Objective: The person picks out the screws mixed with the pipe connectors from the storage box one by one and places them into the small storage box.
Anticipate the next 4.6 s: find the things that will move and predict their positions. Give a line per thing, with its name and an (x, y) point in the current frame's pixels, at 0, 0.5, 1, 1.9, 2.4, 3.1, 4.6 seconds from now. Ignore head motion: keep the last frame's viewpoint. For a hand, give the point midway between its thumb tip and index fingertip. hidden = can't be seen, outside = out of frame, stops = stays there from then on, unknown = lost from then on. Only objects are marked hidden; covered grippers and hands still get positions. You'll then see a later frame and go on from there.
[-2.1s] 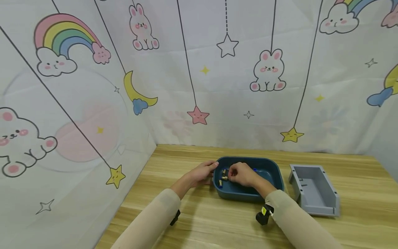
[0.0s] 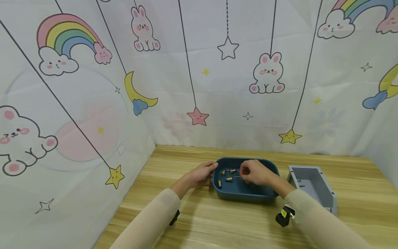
small metal screw: (238, 177) (243, 174) (252, 172) (271, 168) (284, 167) (298, 167) (301, 168)
right hand: (237, 175) (242, 173) (251, 171) (270, 168) (282, 165) (294, 164) (297, 166)

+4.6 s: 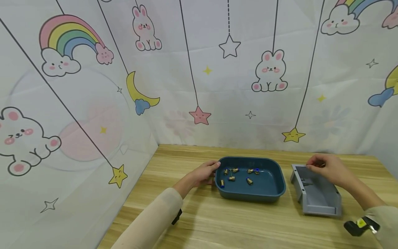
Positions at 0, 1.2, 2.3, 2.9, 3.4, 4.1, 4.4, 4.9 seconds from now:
small metal screw: (304, 167) hidden hidden hidden hidden (309, 185) stops
right hand: (301, 165) (283, 164) (265, 162) (256, 163) (248, 165) (238, 166) (235, 167) (230, 168)

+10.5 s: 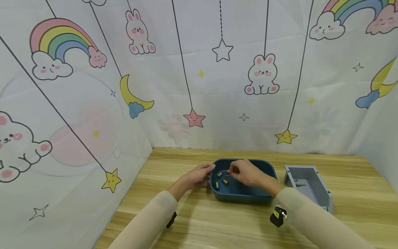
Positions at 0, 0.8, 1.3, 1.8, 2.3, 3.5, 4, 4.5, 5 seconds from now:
small metal screw: (228, 174) (235, 171) (239, 172) (242, 172) (247, 171) (259, 169) (265, 168) (272, 166) (279, 166)
right hand: (227, 173) (234, 170) (238, 171) (241, 171) (245, 170) (257, 169) (264, 168) (269, 166) (276, 165)

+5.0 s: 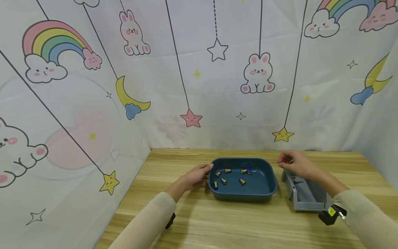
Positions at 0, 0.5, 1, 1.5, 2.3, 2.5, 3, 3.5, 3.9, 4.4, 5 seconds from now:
small metal screw: (276, 164) (283, 164) (288, 164) (292, 165) (295, 165) (296, 174) hidden hidden hidden hidden hidden
right hand: (273, 163) (279, 164) (284, 164) (288, 164) (289, 164) (289, 164) (288, 164) (281, 163) (276, 162) (268, 162) (263, 162)

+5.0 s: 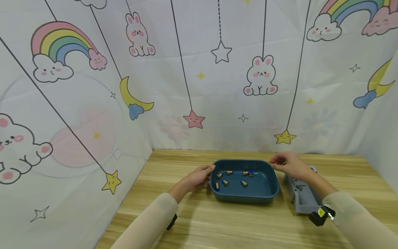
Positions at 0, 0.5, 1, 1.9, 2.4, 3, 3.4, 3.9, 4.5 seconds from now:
right hand: (266, 164) (261, 165) (255, 165) (245, 166) (236, 167) (230, 169) (226, 170) (222, 169) (221, 170)

